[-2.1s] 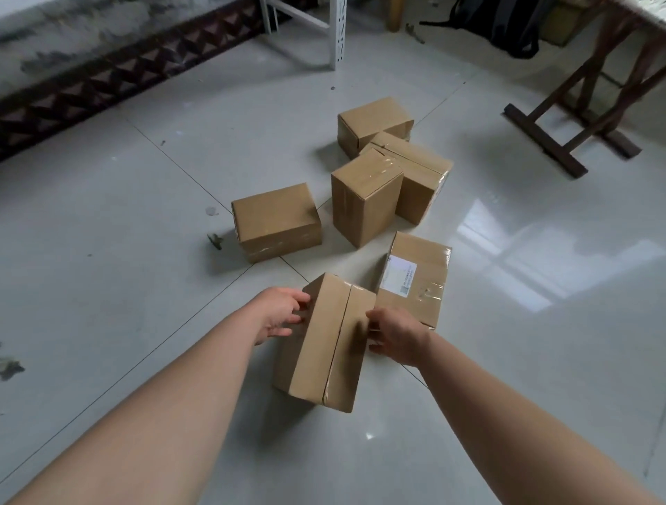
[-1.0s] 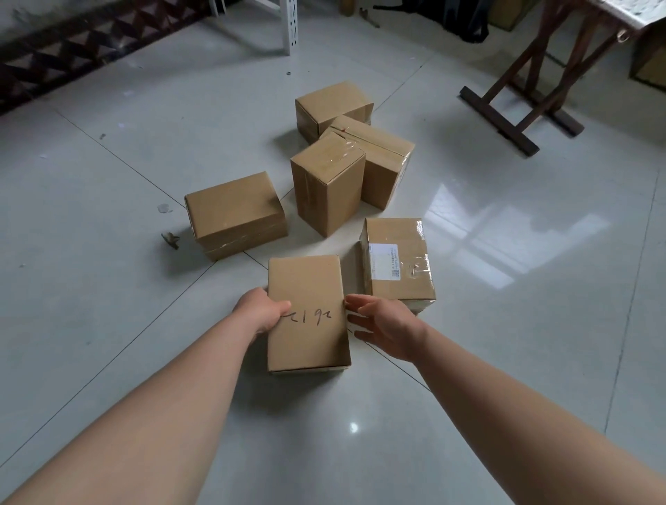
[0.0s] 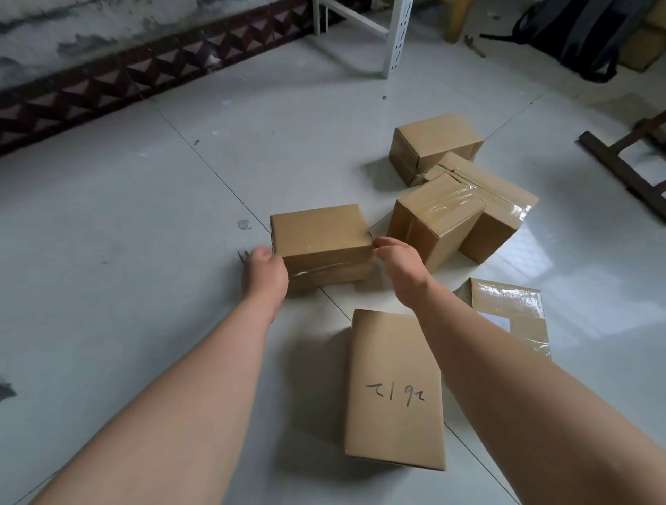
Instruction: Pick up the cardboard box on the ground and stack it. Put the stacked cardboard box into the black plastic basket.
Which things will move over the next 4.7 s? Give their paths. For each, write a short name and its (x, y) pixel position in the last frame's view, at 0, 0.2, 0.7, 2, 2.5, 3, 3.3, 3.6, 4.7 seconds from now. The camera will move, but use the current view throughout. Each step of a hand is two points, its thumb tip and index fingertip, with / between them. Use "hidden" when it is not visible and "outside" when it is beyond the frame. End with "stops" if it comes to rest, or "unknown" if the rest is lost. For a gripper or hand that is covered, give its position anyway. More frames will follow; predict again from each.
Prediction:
cardboard box marked 2612: (395, 390) (395, 390) (395, 390) (391, 447) (420, 414) hidden hidden hidden hidden
cardboard box marked 2618: (322, 246) (310, 261) (292, 295) (405, 374) (456, 220) hidden hidden hidden hidden
left hand: (271, 260)/(282, 258) (236, 251)/(241, 251) (239, 295)/(249, 302) (379, 336)/(391, 374) (370, 205)/(389, 266) unknown
right hand: (376, 256)/(372, 240) (374, 241)/(366, 228) (340, 264)/(330, 270) (453, 363)/(419, 372) (550, 200)/(466, 248) unknown

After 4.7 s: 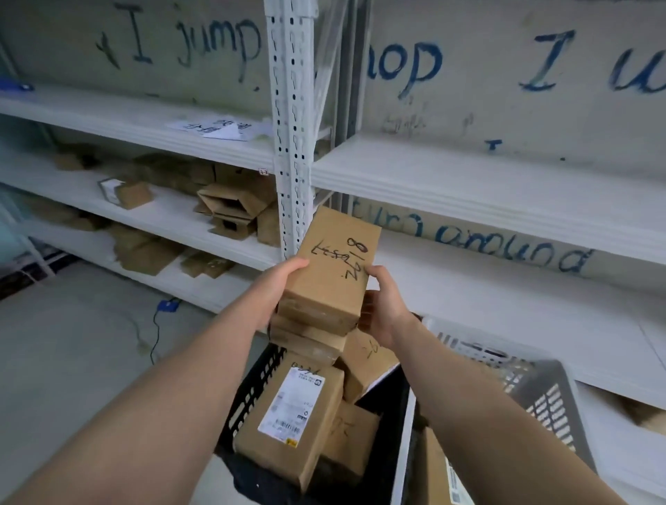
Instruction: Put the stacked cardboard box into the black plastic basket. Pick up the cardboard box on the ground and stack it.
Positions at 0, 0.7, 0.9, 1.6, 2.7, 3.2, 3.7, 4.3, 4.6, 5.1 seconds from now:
cardboard box marked 2612: (306, 339) (314, 332) (315, 351) (319, 312) (319, 312) (319, 312) (319, 312) hidden hidden hidden
cardboard box marked 2618: (330, 271) (325, 256) (326, 271) (334, 288) (356, 434) (347, 441) (352, 436) hidden hidden hidden
left hand: (310, 260)/(314, 272) (312, 253)/(316, 266) (314, 268)/(316, 281) (321, 277)/(326, 296) (331, 404)/(315, 389) (321, 403)/(312, 409) (447, 448)/(442, 471) outside unknown
right hand: (363, 268)/(344, 296) (348, 261)/(341, 283) (348, 276)/(345, 300) (356, 285)/(358, 307) (380, 422)/(383, 438) (380, 443)/(378, 440) outside unknown

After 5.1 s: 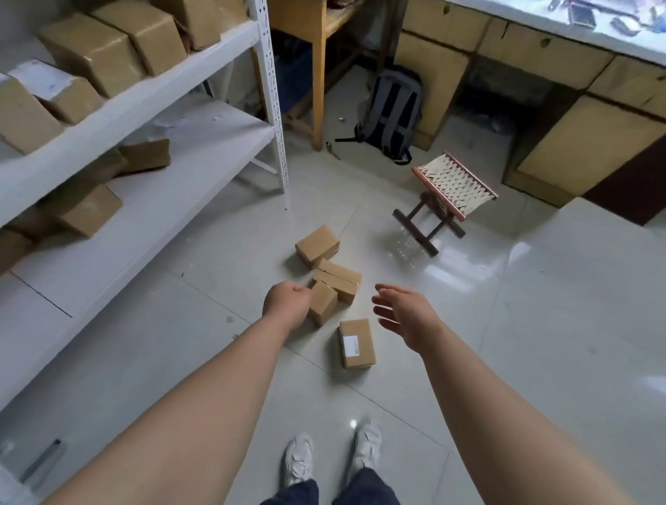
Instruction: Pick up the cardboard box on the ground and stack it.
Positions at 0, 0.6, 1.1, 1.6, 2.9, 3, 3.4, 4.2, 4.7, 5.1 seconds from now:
cardboard box with blue-striped label: (322, 302) (322, 302) (306, 303) (308, 296) (314, 301) (314, 301) (314, 301) (314, 301) (314, 301) (304, 309)
cardboard box with yellow-cornered label: (339, 279) (339, 279) (339, 279) (339, 279) (349, 271) (346, 270) (334, 285) (341, 288) (339, 299) (339, 299)
left hand: (299, 294)/(296, 301) (305, 282)/(308, 284) (292, 286)/(298, 294) (292, 303)/(292, 299) (322, 278)/(324, 276) (334, 273)/(335, 274) (334, 280)/(327, 288) (331, 293)/(331, 291) (323, 311)/(326, 314) (289, 309)/(290, 309)
right hand: (381, 293)/(372, 289) (345, 283)/(341, 284) (328, 287)/(320, 290) (321, 293)/(315, 292) (361, 274)/(365, 277) (351, 276)/(363, 272) (339, 281)/(334, 282) (355, 291)/(347, 287) (370, 310)/(368, 313) (323, 304)/(322, 306)

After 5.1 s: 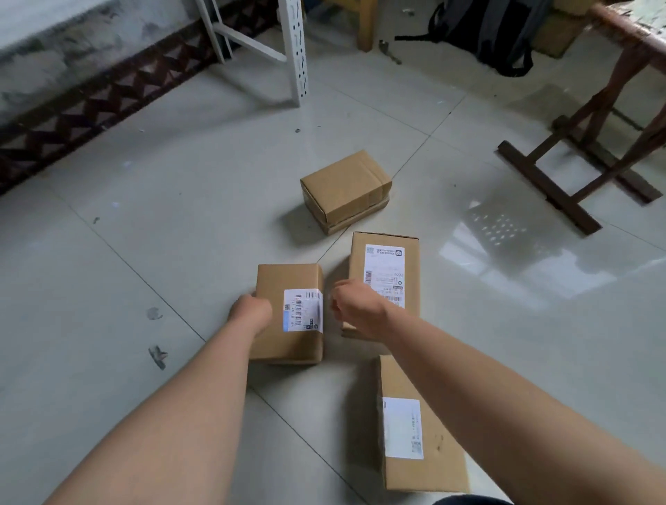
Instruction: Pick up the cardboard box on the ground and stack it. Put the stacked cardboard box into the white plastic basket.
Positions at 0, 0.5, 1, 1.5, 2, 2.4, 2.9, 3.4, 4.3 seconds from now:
cardboard box with blue-striped label: (287, 312) (323, 232) (383, 258) (374, 212) hidden hidden hidden hidden hidden
cardboard box with yellow-cornered label: (385, 281) (385, 281) (385, 281) (378, 254) hidden hidden hidden hidden hidden
left hand: (260, 307)/(267, 307) (280, 226)/(294, 238) (335, 247)/(338, 262) (331, 214)/(359, 234) unknown
right hand: (340, 305)/(336, 311) (371, 243)/(353, 221) (435, 260)/(426, 272) (415, 210)/(385, 223) unknown

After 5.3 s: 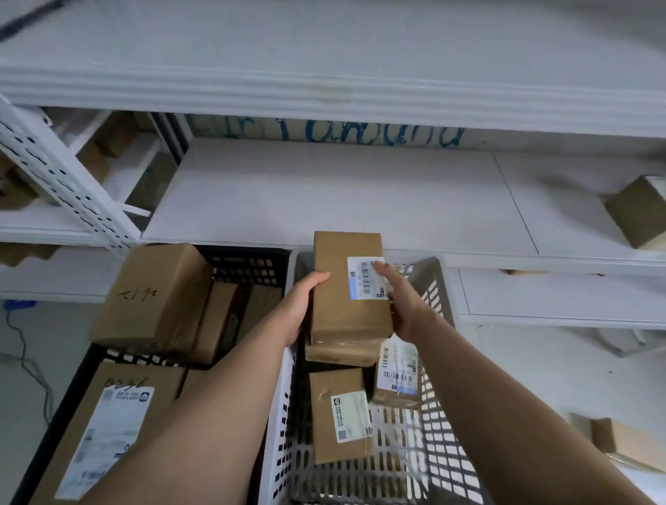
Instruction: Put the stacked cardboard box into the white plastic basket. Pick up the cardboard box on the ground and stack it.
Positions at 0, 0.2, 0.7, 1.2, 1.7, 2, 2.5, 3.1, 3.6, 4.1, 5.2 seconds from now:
cardboard box with blue-striped label: (351, 287) (353, 298) (399, 330) (405, 439) (360, 419) (349, 414) (355, 421) (355, 421) hidden hidden hidden
cardboard box with yellow-cornered label: (342, 352) (343, 356) (336, 287) (336, 287) (336, 287) (336, 287) (336, 287) (336, 287) hidden hidden hidden
left hand: (330, 275)/(341, 288) (333, 276)/(345, 291) (375, 298)/(382, 319) (380, 403)/(385, 427) (336, 384)/(334, 369) (324, 379)/(322, 362) (402, 372)/(406, 356) outside outside outside (611, 433)/(608, 436)
right hand: (370, 264)/(356, 284) (371, 276)/(359, 290) (439, 302)/(430, 328) (453, 405)/(444, 416) (402, 405)/(402, 413) (388, 403)/(393, 406) (482, 426)/(474, 415) outside outside outside (645, 472)/(638, 465)

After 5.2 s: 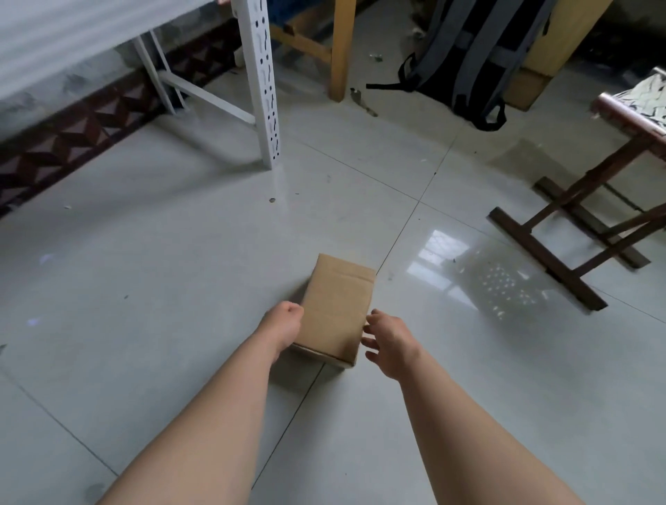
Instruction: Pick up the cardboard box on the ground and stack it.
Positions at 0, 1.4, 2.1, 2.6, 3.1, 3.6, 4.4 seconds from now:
plain cardboard box: (334, 310) (326, 329) stops
cardboard box with white label: outside outside outside outside (459, 493) (476, 416) (338, 320)
left hand: (299, 308)/(306, 311) (290, 341)/(295, 318) (303, 364)/(303, 366) (410, 471)/(400, 472) (416, 405)/(422, 406) (413, 352)/(410, 329) (284, 299)/(312, 323)
right hand: (369, 321)/(360, 313) (377, 325)/(371, 338) (448, 374)/(429, 366) (491, 500)/outside (488, 429)/(486, 438) (521, 339)/(501, 345) (387, 319)/(375, 319)

